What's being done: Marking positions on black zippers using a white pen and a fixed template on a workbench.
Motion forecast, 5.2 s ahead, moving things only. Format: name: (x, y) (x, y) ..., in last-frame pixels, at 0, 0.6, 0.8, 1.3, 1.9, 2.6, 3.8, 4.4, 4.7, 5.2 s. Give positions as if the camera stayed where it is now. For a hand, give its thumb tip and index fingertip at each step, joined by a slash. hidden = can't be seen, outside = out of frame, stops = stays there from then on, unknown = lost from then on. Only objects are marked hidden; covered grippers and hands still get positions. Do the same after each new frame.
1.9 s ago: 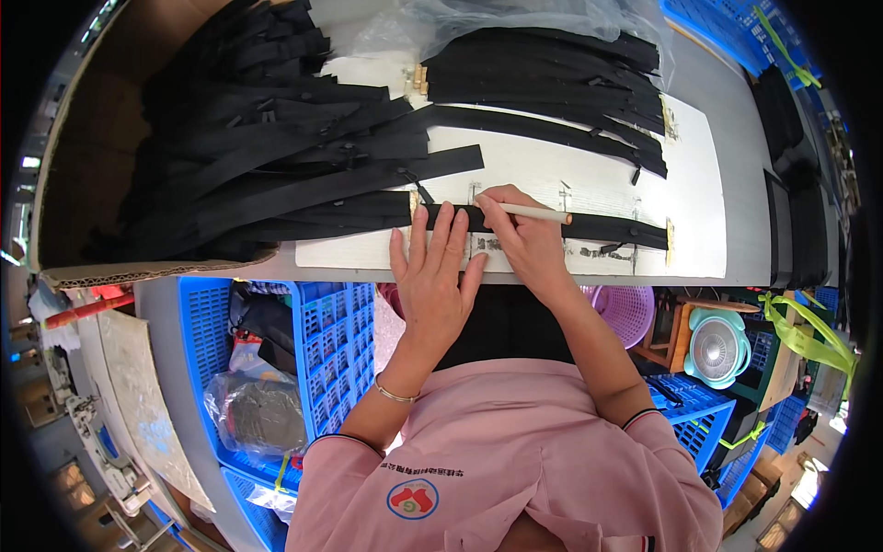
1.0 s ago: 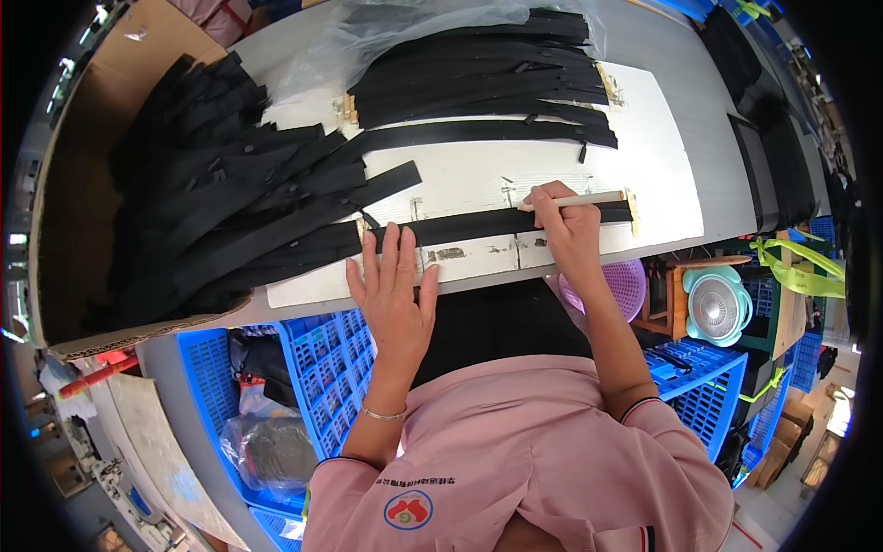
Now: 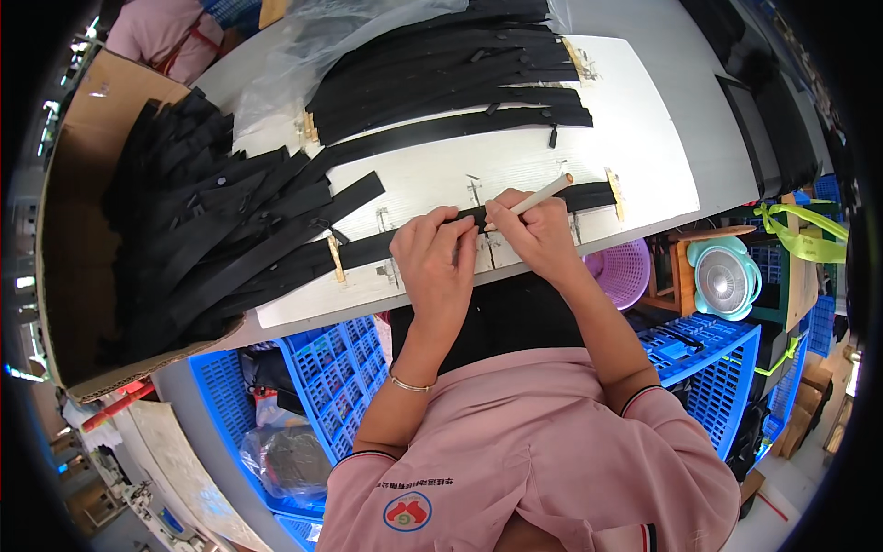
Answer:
white marking pen: (530, 201) (615, 244) (594, 252) (592, 252) (603, 187) (596, 192) (583, 195) (612, 244) (616, 243) (568, 238)
black zipper: (477, 221) (484, 216) (484, 216) (475, 220) (463, 225) (460, 225) (475, 153) stops
black zipper: (273, 247) (273, 247) (273, 247) (273, 247) (273, 247) (273, 247) (406, 250) (485, 214) (478, 215) (475, 218)
left hand: (472, 235)/(468, 225) (466, 234)/(462, 226) (464, 233)/(461, 224) (549, 206)/(549, 197) (549, 209)/(548, 201) (548, 209)/(548, 199) (489, 213)/(489, 201) (469, 233)/(470, 211) (412, 266)/(386, 233) (408, 272)/(379, 240)
right hand: (491, 205)/(491, 216) (582, 211)/(583, 193) (578, 222)/(587, 199) (580, 224)/(585, 202) (568, 181)/(565, 185) (567, 194)/(567, 205) (559, 164)/(565, 149) (585, 229)/(598, 198) (596, 225)/(603, 202) (524, 214)/(512, 194)

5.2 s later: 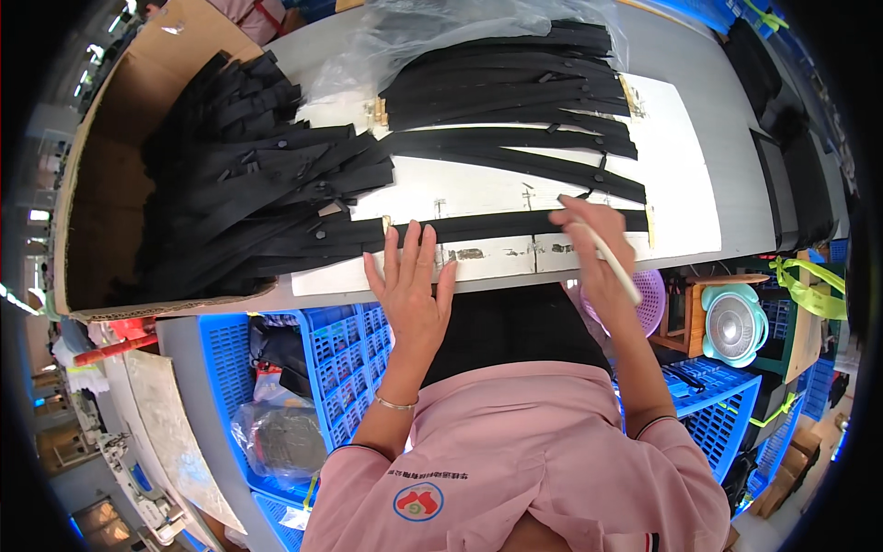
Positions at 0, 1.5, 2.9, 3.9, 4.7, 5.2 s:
white marking pen: (607, 254) (504, 222) (564, 210) (631, 206) (656, 216) (660, 214)
black zipper: (524, 224) (519, 223) (532, 222) (549, 223) (532, 218) (535, 159)
left hand: (450, 266)/(428, 230) (453, 265)/(433, 232) (518, 259)/(517, 232) (588, 229)/(589, 220) (551, 233)/(583, 206) (499, 195)/(525, 164)
right hand: (570, 227)/(562, 207) (471, 229)/(465, 239) (537, 215)/(534, 226) (611, 197)/(605, 207) (627, 210)/(617, 225) (631, 202)/(620, 216)

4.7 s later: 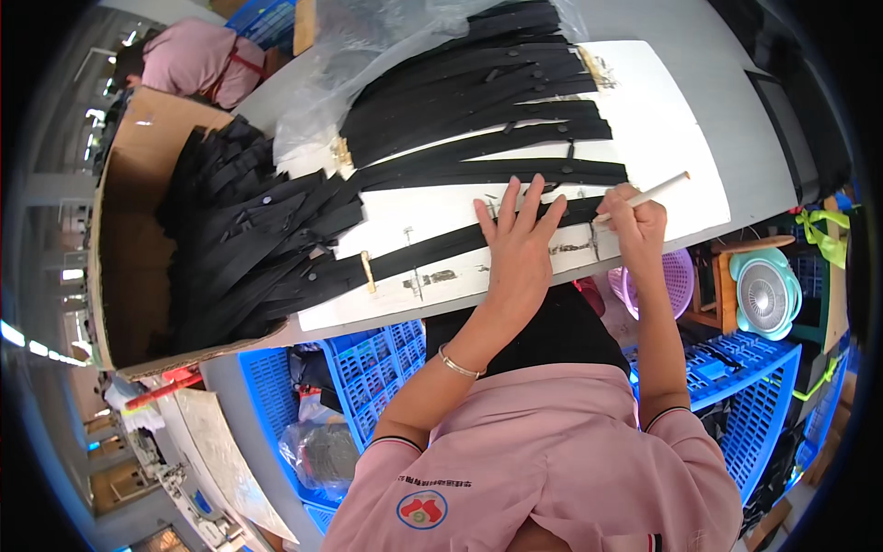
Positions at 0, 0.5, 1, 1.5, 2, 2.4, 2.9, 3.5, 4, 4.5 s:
white marking pen: (642, 197) (647, 194) (642, 191) (640, 211) (573, 267) (567, 270) (606, 267) (644, 227) (662, 220) (649, 241)
black zipper: (486, 235) (480, 172) (476, 175) (476, 175) (476, 175) (476, 175) (476, 175) hidden hidden hidden
black zipper: hidden hidden (262, 268) (433, 243) (439, 245) (447, 231) (464, 247) (495, 243) (499, 238) (503, 241)
black zipper: hidden hidden (267, 250) (423, 228) (449, 214) (432, 194) (443, 191) stops
left hand: (531, 236)/(559, 202) (471, 208)/(490, 171) (360, 228)/(357, 223) (535, 208)/(535, 201) (477, 225)/(468, 205) (470, 181)/(467, 175) (481, 257)/(471, 242) (480, 230)/(473, 214) (452, 287)/(427, 252) (436, 297)/(405, 264)
right hand: (606, 197)/(599, 215) (611, 187)/(602, 204) (610, 183)/(600, 199) (607, 185)/(597, 166) (558, 249)/(550, 229) (550, 251)/(539, 231) (580, 251)/(578, 230) (611, 211)/(611, 188) (625, 206)/(628, 181) (630, 210)/(631, 193)

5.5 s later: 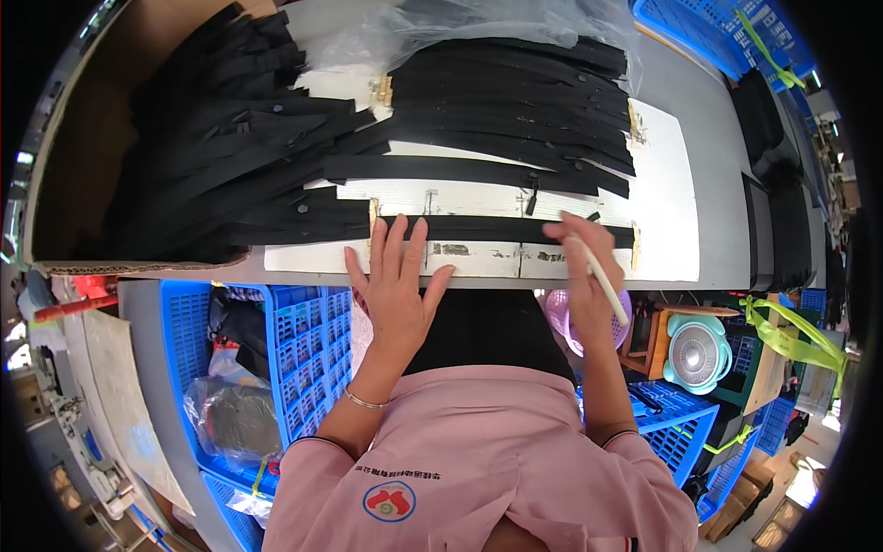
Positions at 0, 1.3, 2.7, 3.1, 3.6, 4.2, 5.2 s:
white marking pen: (602, 279) (485, 223) (566, 226) (612, 243) (638, 229) (619, 230) (597, 243)
right hand: (566, 241)/(560, 221) (445, 224)/(443, 229) (534, 221)/(527, 230) (576, 229)/(563, 239) (614, 217)/(600, 224) (600, 220)/(591, 227) (571, 229)/(587, 217)

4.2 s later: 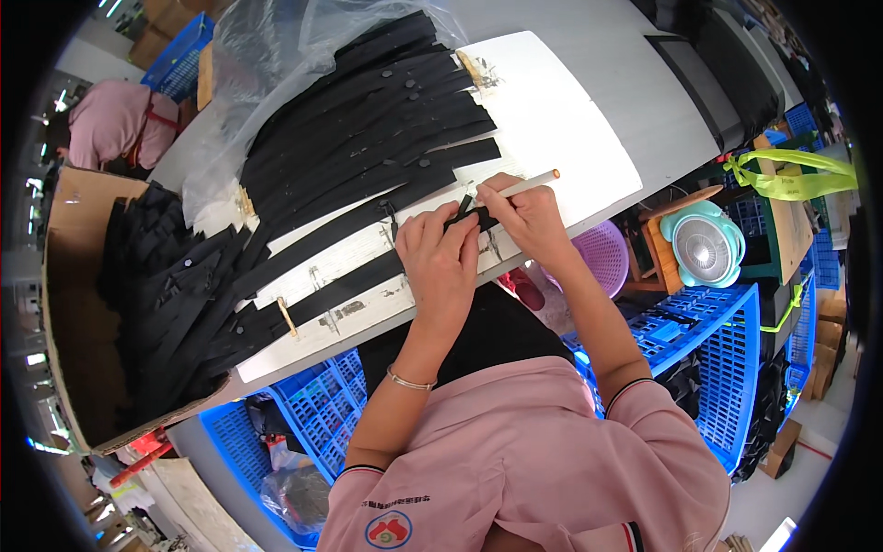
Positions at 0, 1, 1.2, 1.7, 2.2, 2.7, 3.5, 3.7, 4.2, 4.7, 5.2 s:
white marking pen: (515, 189) (496, 217) (484, 195) (544, 241) (531, 240) (541, 240) (536, 236) (454, 263) (372, 263) (368, 271) (433, 237)
black zipper: (395, 265) (398, 252) (385, 214) (382, 200) stops
black zipper: (348, 224) (330, 227) (328, 242) (384, 262) (400, 242) (401, 246) (396, 263) stops
left hand: (473, 232)/(471, 220) (378, 199)/(372, 187) (363, 204)/(357, 194) (433, 217)/(431, 209) (389, 236)/(373, 214) (369, 310)/(334, 286) (368, 326)/(330, 299) stops
right hand: (484, 193)/(484, 203) (461, 220)/(471, 198) (453, 200)/(466, 174) (515, 209)/(518, 193) (508, 229)/(508, 201) (523, 218)/(519, 197) (516, 213)/(505, 195) (407, 253)/(397, 236) (339, 277)/(340, 277) (338, 291)/(346, 294) (394, 247)/(393, 260)

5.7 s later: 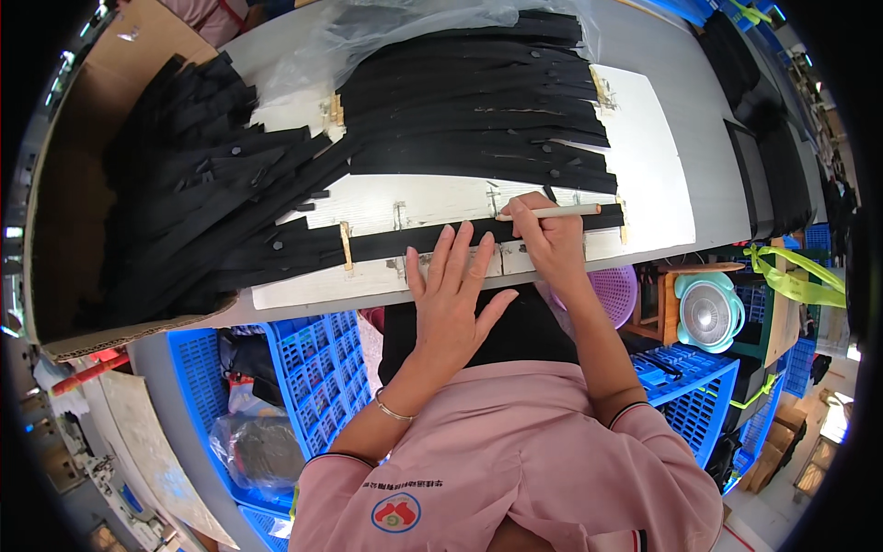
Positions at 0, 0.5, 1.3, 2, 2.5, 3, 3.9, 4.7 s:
white marking pen: (549, 213) (545, 215) (630, 205) (608, 207) (616, 205) (605, 205) (640, 208) (641, 204)
black zipper: (487, 230) (491, 230) (488, 230) (485, 227) (482, 228) (479, 226) (484, 93) (501, 129)
pile of black zippers: (472, 97) (472, 97) (472, 97) (472, 97) (472, 97) (472, 97) (470, 72) (488, 72)
left hand: (509, 296)/(487, 240) (498, 286)/(482, 240) (492, 286)/(477, 242) (564, 229)/(564, 219) (561, 229)/(561, 220) (560, 230)/(559, 216) (553, 106)/(537, 51) (323, 172)/(315, 161)
right hand: (513, 206)/(507, 214) (511, 214)/(505, 229) (603, 195)/(588, 211) (583, 198)/(576, 208) (591, 204)/(582, 221) (586, 208)/(577, 220) (609, 200)/(595, 215) (616, 190)/(600, 204)

